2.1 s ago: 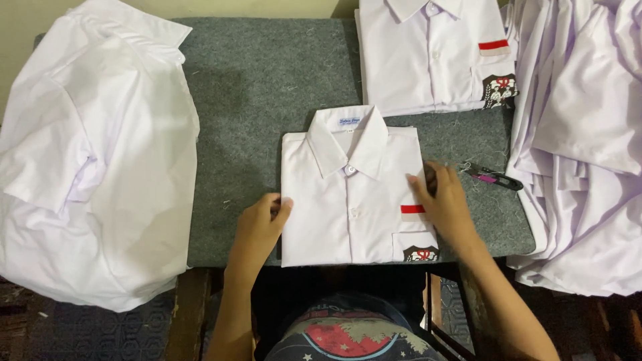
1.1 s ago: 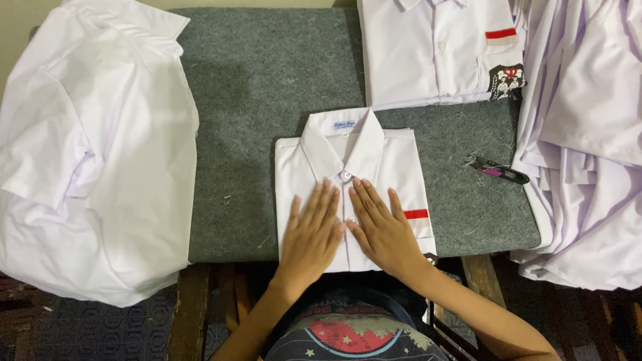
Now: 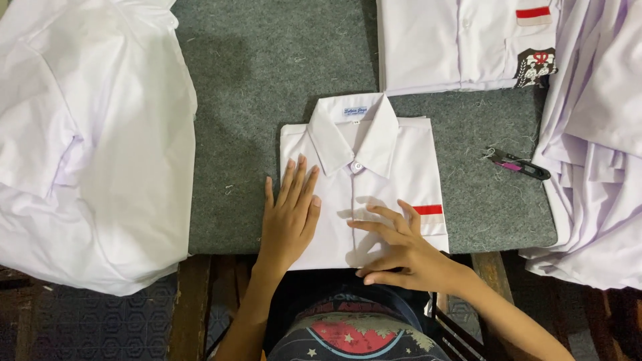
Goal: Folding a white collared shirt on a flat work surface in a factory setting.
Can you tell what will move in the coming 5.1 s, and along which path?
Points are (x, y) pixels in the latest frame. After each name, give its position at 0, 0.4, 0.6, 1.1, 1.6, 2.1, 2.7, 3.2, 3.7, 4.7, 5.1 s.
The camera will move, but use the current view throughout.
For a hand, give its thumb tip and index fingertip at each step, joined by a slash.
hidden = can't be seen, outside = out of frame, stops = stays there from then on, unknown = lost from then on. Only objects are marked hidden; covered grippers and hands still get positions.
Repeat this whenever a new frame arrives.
left hand: (317, 199)/(319, 168) (317, 199)/(318, 167) (317, 199)/(319, 168) (318, 205)/(316, 172) (353, 241)/(349, 196) (341, 315)/(355, 259) (357, 220)/(354, 183) (321, 210)/(300, 173) (331, 151)/(321, 117) (352, 208)/(348, 172) (348, 209)/(350, 174)
right hand: (361, 283)/(356, 271) (344, 271)/(344, 235) (348, 264)/(349, 251) (388, 254)/(386, 258) (457, 185)/(469, 184) (410, 210)/(408, 195) (357, 225)/(357, 191) (415, 215)/(411, 177) (366, 145)/(378, 112) (360, 216)/(357, 182) (364, 248)/(358, 211)

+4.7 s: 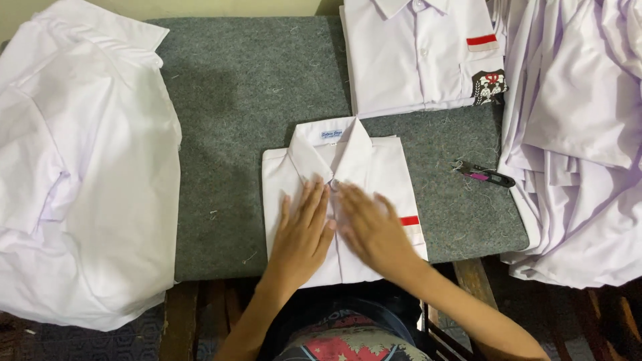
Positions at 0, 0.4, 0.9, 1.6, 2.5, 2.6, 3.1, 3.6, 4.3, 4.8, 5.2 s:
left hand: (333, 223)/(328, 189) (330, 224)/(329, 190) (330, 223)/(328, 191) (330, 224)/(328, 191) (330, 224)/(327, 191) (330, 224)/(327, 191) (330, 224)/(328, 190) (302, 188)/(295, 158) (293, 184)/(287, 156) (263, 152)/(263, 151) (262, 152)/(265, 150)
right hand: (341, 230)/(336, 198) (347, 261)/(339, 225) (333, 196)/(342, 160) (290, 147)/(294, 118) (278, 144)/(274, 117) (274, 143)/(274, 117) (327, 141)/(316, 115) (345, 167)/(342, 137) (384, 165)/(384, 142) (398, 138)/(400, 135) (395, 133)/(398, 127)

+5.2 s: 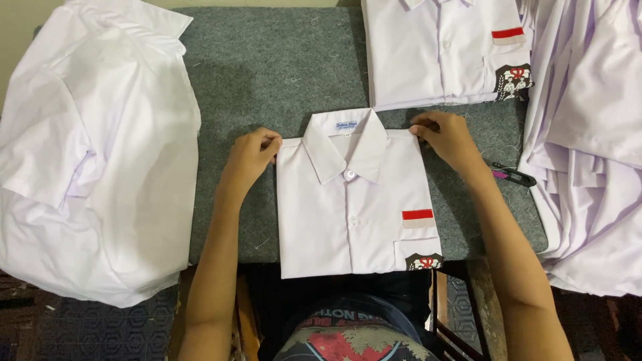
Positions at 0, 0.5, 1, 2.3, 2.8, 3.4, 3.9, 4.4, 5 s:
left hand: (277, 141)/(280, 140) (277, 144)/(277, 137) (319, 174)/(310, 142) (340, 215)/(344, 180) (341, 216)/(344, 181) (341, 216)/(344, 181) (341, 216)/(344, 182) (341, 218)/(344, 184) (283, 190)/(272, 171)
right hand: (412, 128)/(415, 121) (417, 126)/(419, 125) (379, 173)/(386, 146) (356, 267)/(341, 256) (352, 266)/(340, 263) (359, 280)/(347, 282) (375, 269)/(373, 270) (417, 278)/(402, 269) (423, 184)/(435, 167)

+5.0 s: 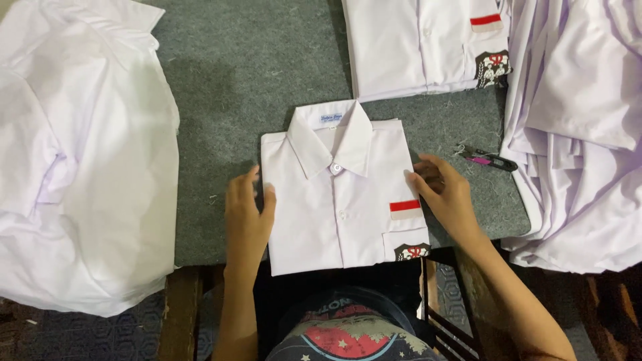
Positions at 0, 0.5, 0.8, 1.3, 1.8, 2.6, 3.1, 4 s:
folded white collared shirt with red stripe and crest: (342, 194) (342, 195) (347, 191) (399, 87) (426, 11) stops
left hand: (269, 188)/(257, 168) (274, 174)/(266, 181) (280, 168)/(278, 176) (318, 64)/(309, 62) outside outside outside (407, 57)/(397, 19)
right hand: (409, 175)/(421, 157) (394, 163)/(402, 163) (407, 154)/(406, 157) (484, 42)/(476, 48) outside outside outside (432, 38)/(450, 11)

